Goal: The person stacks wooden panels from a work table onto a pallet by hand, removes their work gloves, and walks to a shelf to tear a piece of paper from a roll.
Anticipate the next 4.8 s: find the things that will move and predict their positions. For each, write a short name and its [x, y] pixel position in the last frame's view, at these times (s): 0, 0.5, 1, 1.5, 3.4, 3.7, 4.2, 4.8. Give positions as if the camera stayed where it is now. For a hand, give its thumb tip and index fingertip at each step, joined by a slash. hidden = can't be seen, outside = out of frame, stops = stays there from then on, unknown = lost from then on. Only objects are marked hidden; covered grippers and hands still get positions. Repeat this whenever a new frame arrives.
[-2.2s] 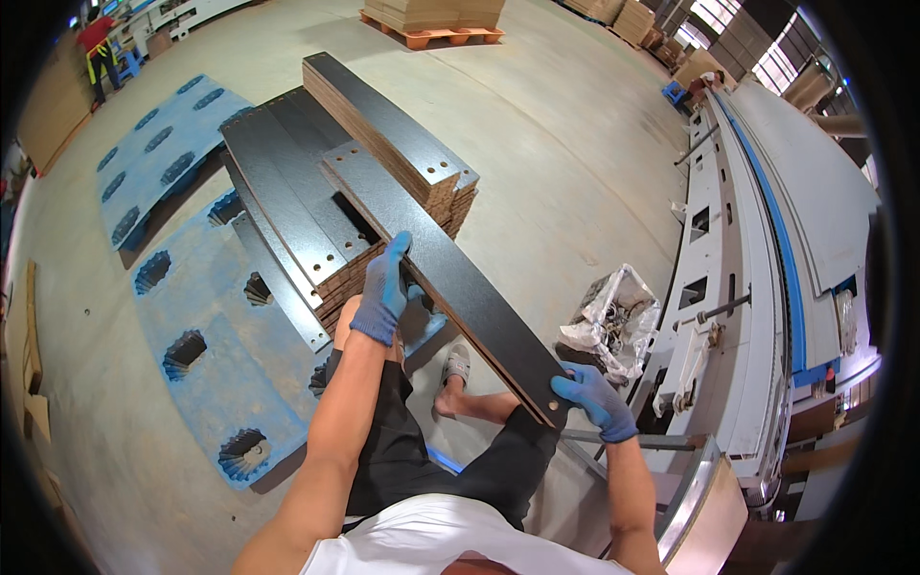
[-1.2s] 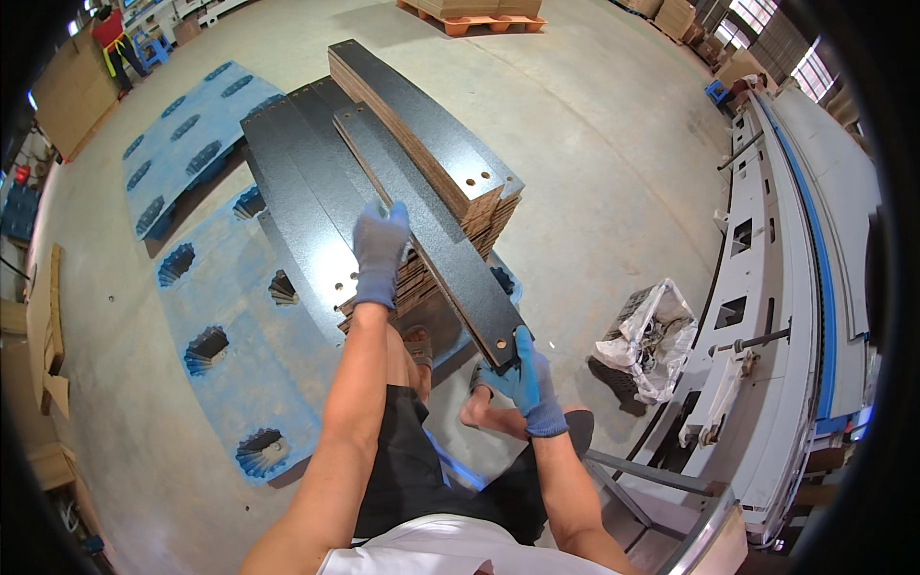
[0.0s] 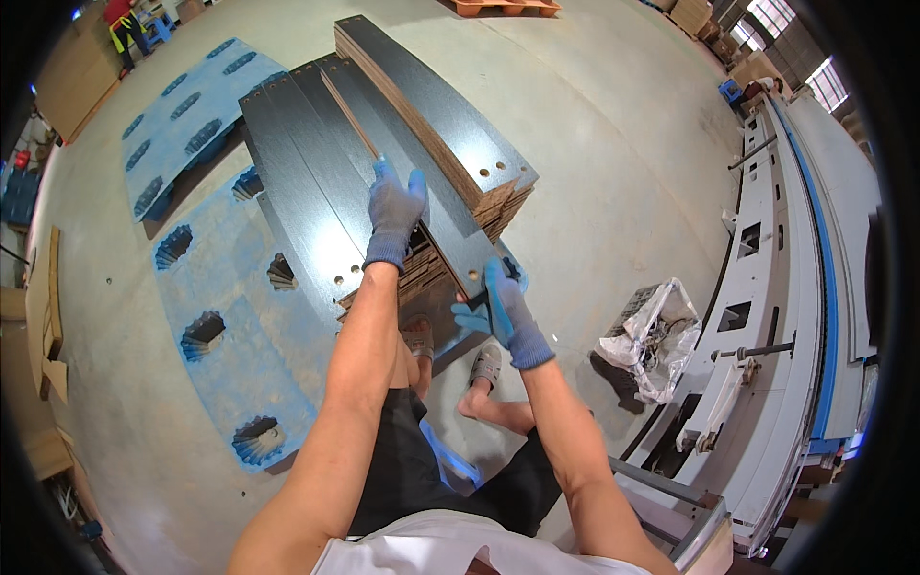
bunch of long dark wooden panels: [404, 165] [385, 136] [380, 127] [395, 124] [399, 84] [399, 84] hidden hidden
blue-grey work glove: hidden hidden hidden hidden [531, 401] [627, 376] [744, 483] [733, 569]
left hand: [416, 175]/[376, 161] [422, 174]/[380, 159] [415, 167]/[379, 156] [400, 155]/[380, 146] [562, 388]/[571, 382] [598, 351]/[606, 353] [721, 486]/[715, 485] [697, 574]/outside
right hand: [492, 257]/[470, 277] [452, 209]/[442, 234] [444, 199]/[437, 226] [484, 321]/[472, 327] [552, 357]/[540, 354] [634, 358]/[612, 337] [726, 482]/[722, 477] outside

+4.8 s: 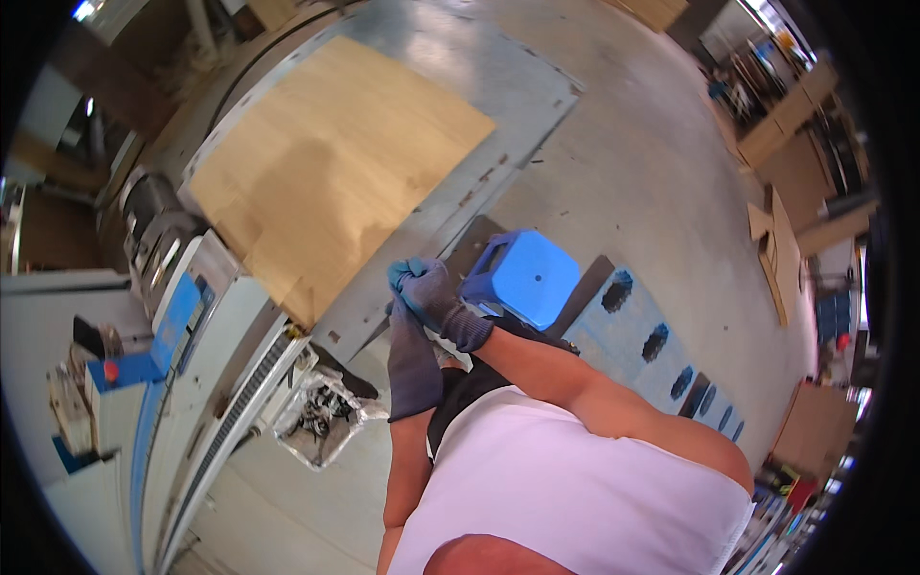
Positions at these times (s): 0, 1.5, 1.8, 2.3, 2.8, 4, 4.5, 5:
blue-grey work glove: [413, 359] [396, 36] [403, 45] [418, 39] stops
blue-grey work glove: hidden hidden hidden [583, 113] [590, 117] [607, 101] [609, 103] [626, 110]
left hand: [441, 347]/[424, 309] [406, 52]/[392, 47] [422, 69]/[404, 60] [546, 74]/[550, 82] [559, 66]/[572, 75] [585, 53]/[585, 58] [566, 45]/[570, 54] [601, 67]/[601, 61]
right hand: [412, 263]/[414, 269] [588, 114]/[581, 117] [580, 131]/[579, 131] [572, 75]/[556, 71] [586, 76]/[574, 68] [590, 58]/[589, 55] [614, 64]/[599, 57] [607, 70]/[608, 63]

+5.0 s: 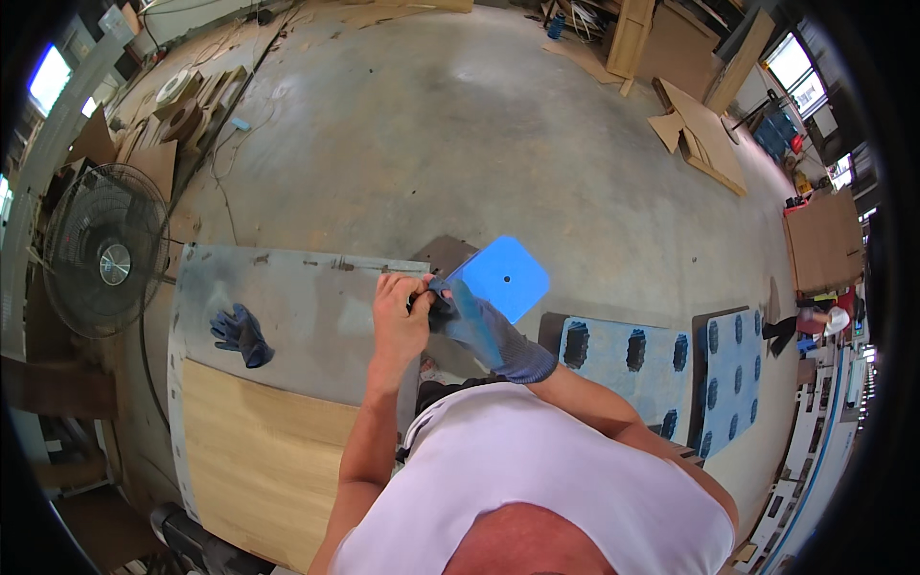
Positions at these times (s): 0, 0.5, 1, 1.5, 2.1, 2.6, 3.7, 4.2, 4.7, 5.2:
blue-grey work glove: [484, 331] [482, 327] [474, 342] [443, 329] [473, 333] [491, 333] [277, 313] stops
left hand: [427, 294]/[422, 291] [426, 302]/[419, 290] [416, 309]/[416, 305] [407, 298]/[406, 295] [414, 290]/[411, 296] [445, 290]/[456, 276] [323, 345]/[314, 336] [518, 352]/[515, 352] [526, 367]/[528, 375] [480, 229]/[486, 234]
right hand: [435, 319]/[432, 291] [443, 320]/[442, 292] [428, 325]/[419, 301] [413, 296]/[402, 295] [440, 296]/[430, 299] [449, 314]/[441, 304] [509, 313]/[502, 305] [625, 300]/[619, 293] [630, 261]/[622, 253] [617, 185]/[611, 183]

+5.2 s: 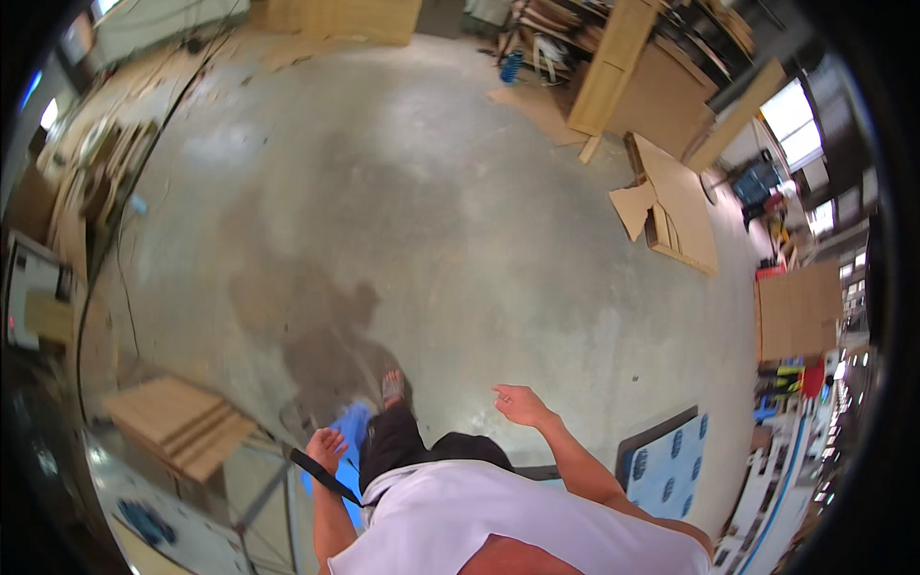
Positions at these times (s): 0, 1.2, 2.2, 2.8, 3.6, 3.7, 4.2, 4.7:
left hand: [319, 429]/[330, 429] [439, 139]/[434, 139] [480, 66]/[480, 69] [500, 52]/[499, 55] outside outside outside outside
right hand: [497, 401]/[494, 388] [584, 152]/[584, 155] [569, 0]/[568, 2] [556, 0]/outside stops

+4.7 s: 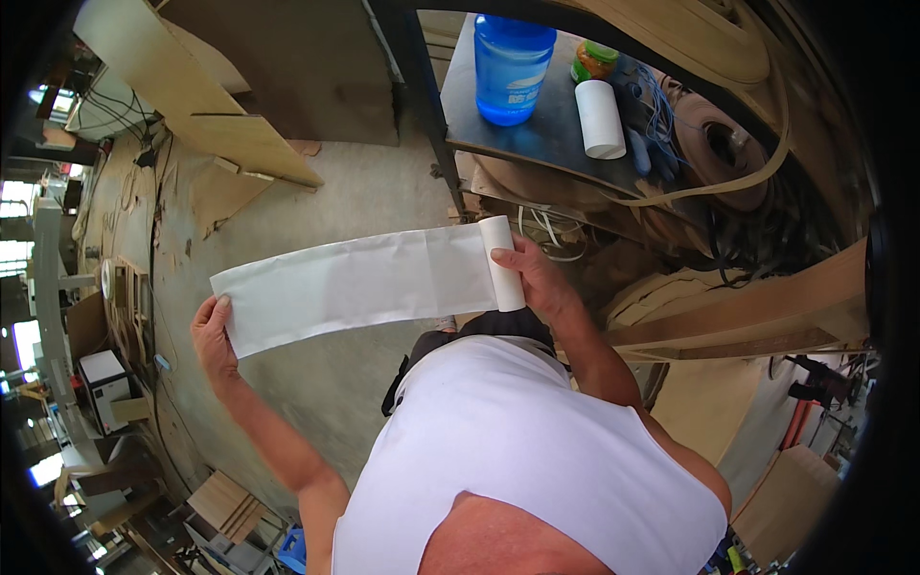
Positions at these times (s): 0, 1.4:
left hand: [222, 297]/[224, 294] [446, 246]/[448, 237]
right hand: [496, 251]/[482, 238] [537, 250]/[498, 234]

